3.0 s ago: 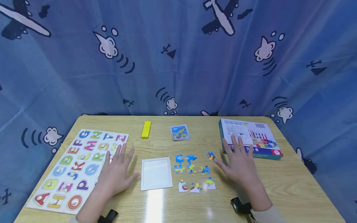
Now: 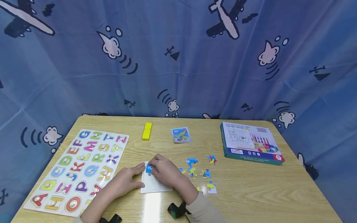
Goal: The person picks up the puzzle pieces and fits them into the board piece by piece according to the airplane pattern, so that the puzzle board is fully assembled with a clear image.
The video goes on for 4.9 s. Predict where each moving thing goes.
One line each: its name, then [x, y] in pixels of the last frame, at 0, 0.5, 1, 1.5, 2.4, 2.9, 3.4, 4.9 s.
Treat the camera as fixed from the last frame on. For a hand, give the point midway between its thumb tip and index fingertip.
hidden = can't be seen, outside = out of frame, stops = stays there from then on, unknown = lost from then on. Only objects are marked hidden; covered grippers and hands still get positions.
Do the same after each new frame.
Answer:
blue sky edge puzzle piece: [192, 162] [192, 162] [192, 162] [192, 162] [192, 162] [192, 161] [192, 160] [158, 167]
right hand: [156, 166] [155, 166] [155, 165] [159, 162] [194, 154] [197, 160] [198, 159] [164, 165]

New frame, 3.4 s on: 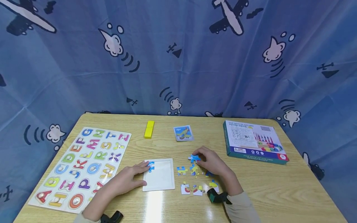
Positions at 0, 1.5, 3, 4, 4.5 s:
blue sky edge puzzle piece: [194, 159] [160, 165] stops
right hand: [200, 158] [166, 164] [164, 164] [164, 164] [172, 160]

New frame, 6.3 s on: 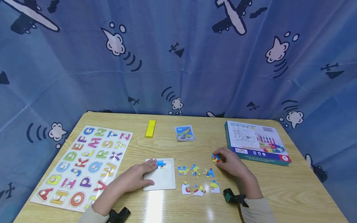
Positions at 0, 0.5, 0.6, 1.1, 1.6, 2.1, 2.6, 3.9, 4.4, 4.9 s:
blue puzzle piece with red airplane tail: [215, 158] [203, 157] [199, 158] [185, 162] [174, 162] [166, 165] stops
right hand: [219, 158] [207, 157] [203, 157] [189, 162] [178, 162] [172, 165] [172, 164] [183, 164] [189, 170] [187, 169]

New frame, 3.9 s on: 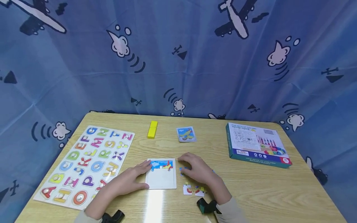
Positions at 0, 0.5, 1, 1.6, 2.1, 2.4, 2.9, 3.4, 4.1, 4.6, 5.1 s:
blue and yellow airplane nose puzzle piece: [182, 170] [184, 171] [182, 170] [168, 172] [155, 172] [153, 172] [153, 173] [153, 173] [156, 173] stops
right hand: [184, 164] [190, 171] [188, 170] [174, 172] [161, 172] [159, 172] [160, 172] [160, 171] [163, 171] [185, 168] [199, 169]

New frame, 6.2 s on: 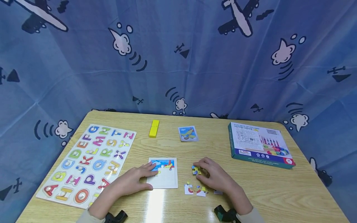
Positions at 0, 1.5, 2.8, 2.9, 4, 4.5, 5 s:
yellow airplane body center puzzle piece: [196, 170] [162, 173] stops
right hand: [200, 170] [167, 172] [167, 170] [167, 171] [204, 165] [218, 170] [218, 172]

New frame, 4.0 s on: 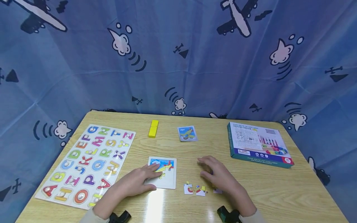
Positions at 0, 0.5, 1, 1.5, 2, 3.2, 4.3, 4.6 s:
blue edge puzzle piece with yellow tab: hidden [211, 173] [211, 172] [210, 171] [194, 170] [169, 172] stops
right hand: [204, 165] [217, 169] [218, 172] [216, 170] [200, 169] [175, 171] stops

